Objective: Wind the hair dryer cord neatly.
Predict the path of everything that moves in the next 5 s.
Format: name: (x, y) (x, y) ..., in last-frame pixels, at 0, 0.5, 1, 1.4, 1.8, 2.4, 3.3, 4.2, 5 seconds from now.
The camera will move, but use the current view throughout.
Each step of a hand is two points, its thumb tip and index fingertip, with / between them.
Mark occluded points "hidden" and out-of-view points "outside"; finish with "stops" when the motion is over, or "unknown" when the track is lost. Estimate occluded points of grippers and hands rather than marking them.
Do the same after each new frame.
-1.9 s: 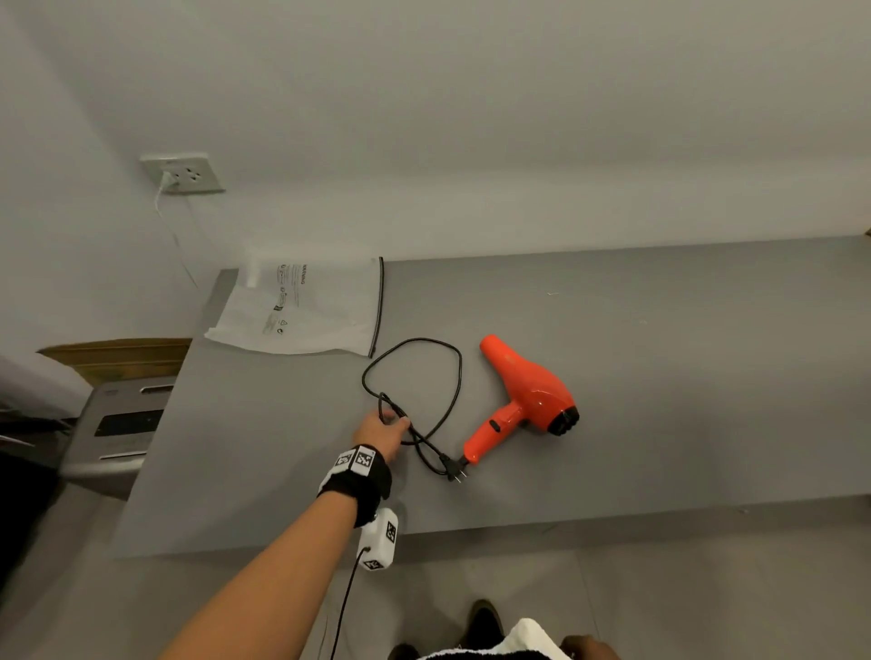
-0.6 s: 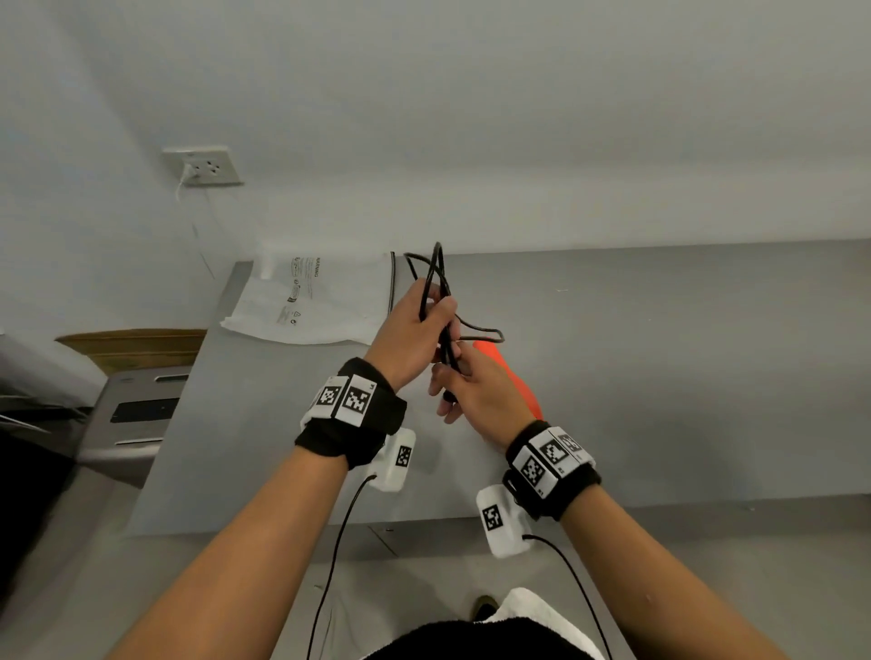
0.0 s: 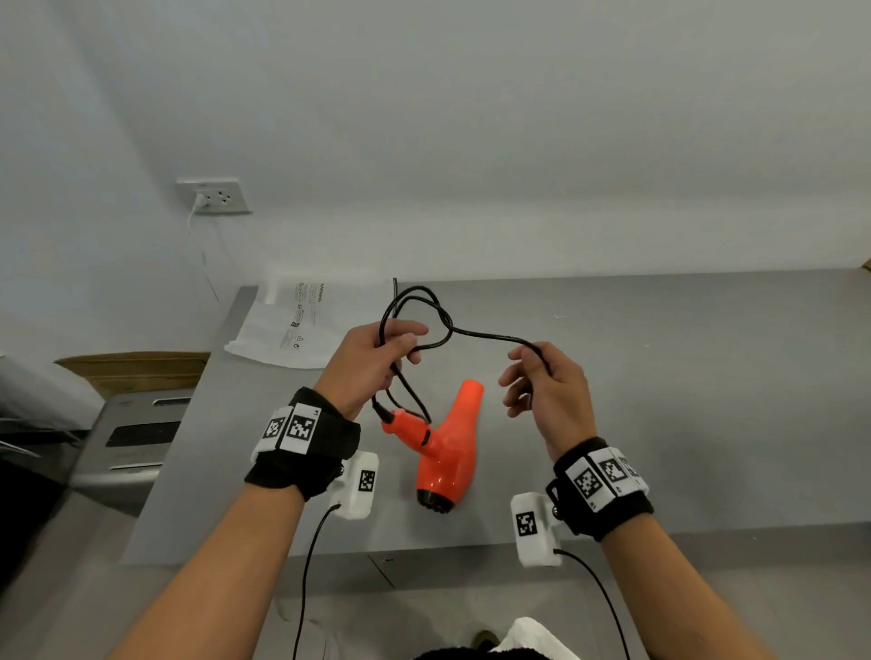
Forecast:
orange hair dryer with black cord: (449, 449) (446, 447) (447, 456) (453, 460) (451, 457) (444, 451) (445, 458) (430, 453) (434, 461)
left hand: (407, 337)/(425, 331) (435, 352)/(455, 361) (455, 395)/(468, 405) (456, 403)/(475, 417) (435, 393)/(461, 407) (418, 382)/(449, 399) (417, 386)/(444, 402) (377, 344)/(399, 341) (444, 370)/(458, 387)
right hand: (526, 356)/(510, 362) (456, 357)/(443, 378) (482, 338)/(484, 358) (481, 375)/(473, 359) (529, 358)/(514, 340) (563, 380)/(562, 381) (497, 370)/(498, 376) (604, 382)/(603, 390) (499, 320)/(518, 334)

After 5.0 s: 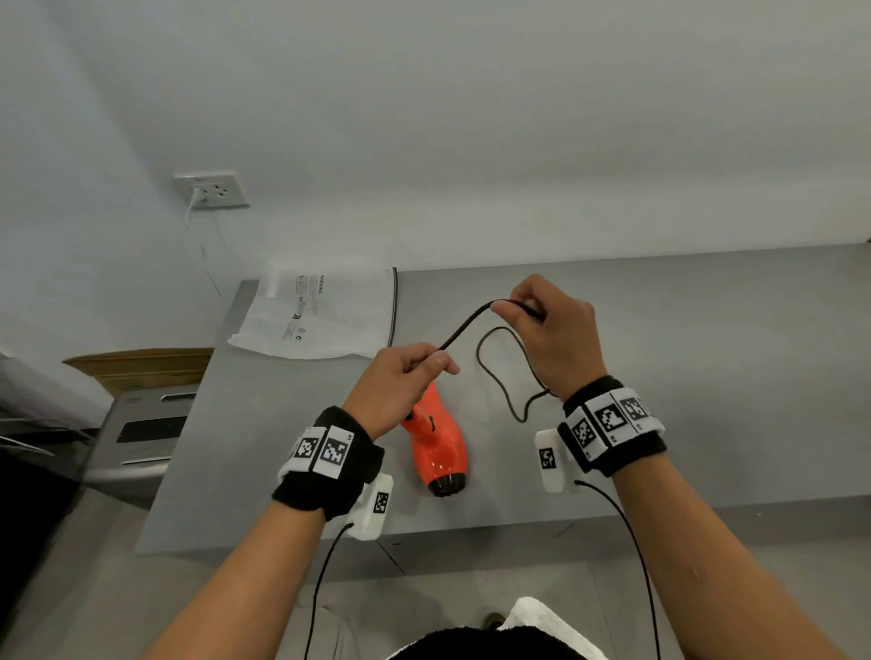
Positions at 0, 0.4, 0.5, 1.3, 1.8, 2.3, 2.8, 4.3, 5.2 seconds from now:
orange hair dryer with black cord: (435, 441) (421, 460) (420, 461) (427, 473) (434, 474) (431, 472) (429, 468) (429, 467) (432, 457)
left hand: (444, 353)/(457, 369) (438, 340)/(453, 324) (436, 344)/(450, 324) (454, 354)/(469, 385) (470, 347)/(479, 380) (461, 356)/(479, 356) (461, 352)/(441, 394) (443, 354)/(442, 385) (435, 335)/(436, 365)
right hand: (496, 301)/(517, 315) (436, 425)/(443, 431) (432, 448)/(442, 455) (467, 366)/(482, 374) (456, 414)/(455, 411) (491, 371)/(478, 356) (480, 367)/(487, 377) (473, 361)/(484, 373) (481, 358)/(477, 360)

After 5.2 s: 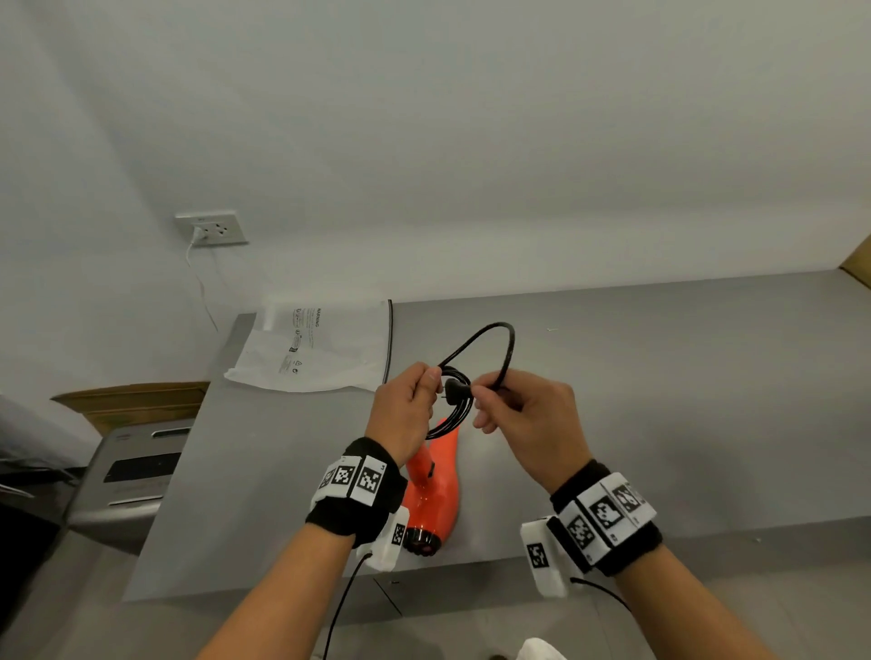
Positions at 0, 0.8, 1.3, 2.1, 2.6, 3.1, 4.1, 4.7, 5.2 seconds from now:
orange hair dryer with black cord: (433, 490) (436, 512) (433, 506) (435, 499) (441, 490) (439, 487) (413, 468) (422, 474) (427, 485)
left hand: (434, 368)/(435, 397) (433, 381)/(444, 405) (445, 375)/(455, 403) (436, 375)/(444, 396) (438, 368)/(449, 388) (431, 368)/(445, 385) (388, 347)/(407, 361) (409, 347)/(426, 366) (433, 356)/(449, 369)
right hand: (479, 390)/(475, 392) (451, 425)/(455, 421) (462, 426)/(465, 427) (514, 392)/(497, 401) (456, 395)/(447, 399) (484, 436)/(474, 407) (497, 509)/(513, 521) (467, 425)/(465, 445) (466, 405)/(473, 427)

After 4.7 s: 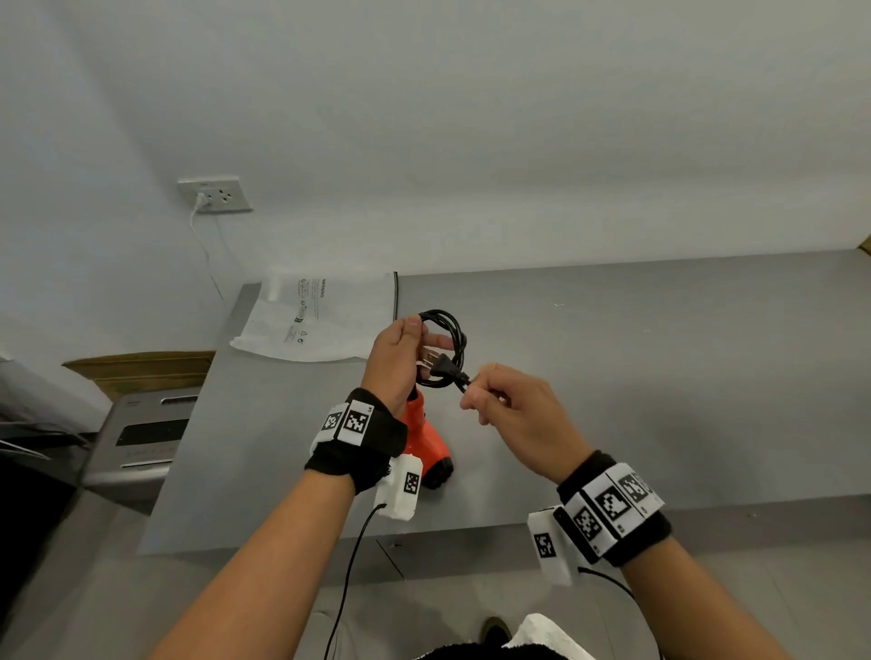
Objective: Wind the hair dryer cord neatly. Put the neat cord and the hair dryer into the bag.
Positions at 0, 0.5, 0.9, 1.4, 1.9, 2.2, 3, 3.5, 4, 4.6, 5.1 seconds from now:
orange hair dryer with black cord: (425, 440) (430, 451) (431, 451) (417, 442) (422, 443) (422, 451) (439, 442) (454, 445) (476, 422) (458, 433) (453, 442)
left hand: (414, 316)/(430, 334) (438, 324)/(453, 338) (451, 334)/(461, 346) (389, 340)/(375, 312) (426, 319)/(446, 326) (458, 340)/(449, 344) (467, 350)/(469, 336) (477, 345)/(492, 320) (482, 417)/(488, 369) (474, 459)/(472, 425) unknown
right hand: (471, 392)/(468, 412) (470, 374)/(476, 395) (454, 347)/(464, 341) (474, 340)/(472, 352) (464, 340)/(459, 353) (482, 340)/(471, 337) (501, 350)/(490, 349) (514, 357)/(522, 337) (558, 371)/(549, 366) (566, 434)/(568, 425) unknown

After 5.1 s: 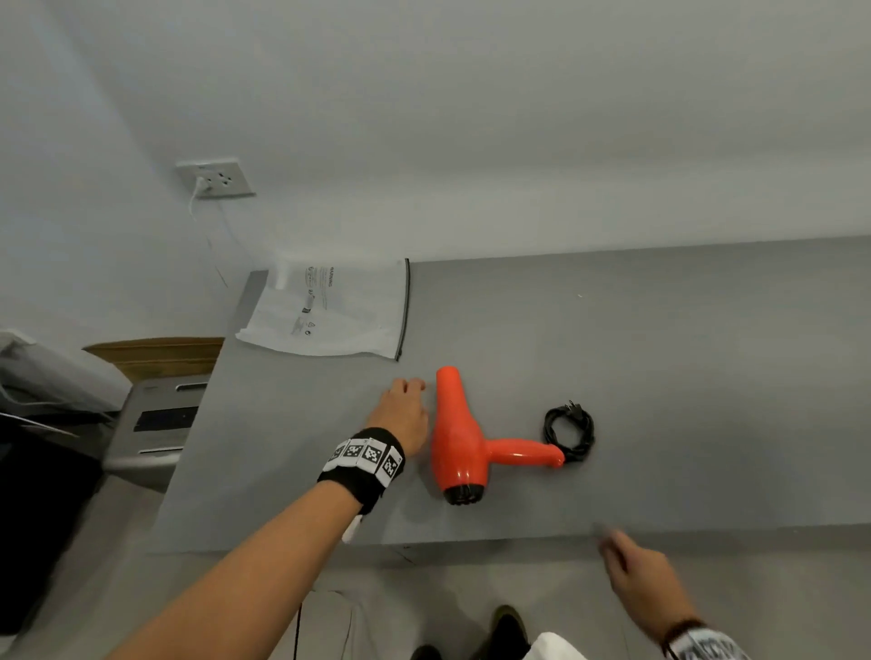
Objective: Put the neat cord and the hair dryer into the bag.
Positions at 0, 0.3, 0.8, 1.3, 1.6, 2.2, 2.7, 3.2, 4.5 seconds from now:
translucent white zip bag: (332, 310) (332, 310) (352, 322) (387, 343) (423, 364) (425, 366) (453, 366) (475, 359) (369, 364)

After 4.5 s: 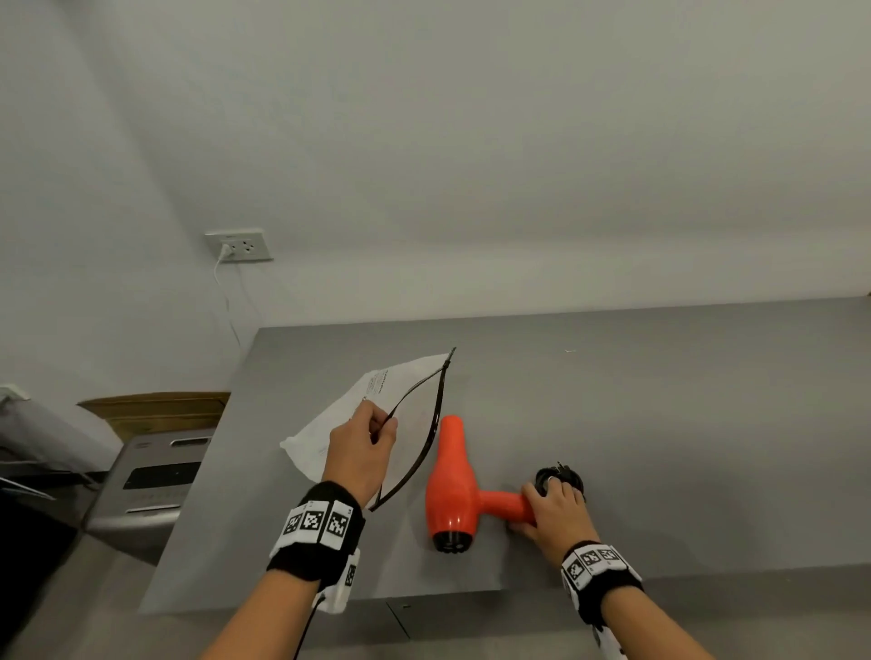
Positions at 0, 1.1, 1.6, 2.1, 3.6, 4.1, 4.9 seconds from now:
orange hair dryer with black cord: (456, 495) (472, 427) (447, 429) (450, 401) (449, 379) (424, 504) (466, 504)
translucent white zip bag: (381, 411) (387, 419) (406, 484) (441, 398) (502, 451) (442, 454) (468, 464)
left hand: (392, 418)/(389, 428) (459, 407)/(455, 415) (432, 362)/(403, 344) (523, 490)/(530, 461) (514, 420)/(528, 407) (377, 359)/(401, 363) (384, 402)/(392, 402)
right hand: (518, 522)/(528, 495) (487, 460)/(494, 504) (467, 465)/(472, 499) (515, 457)/(514, 470) (523, 420)/(510, 427) (514, 425)/(501, 396) (454, 403)/(455, 382)

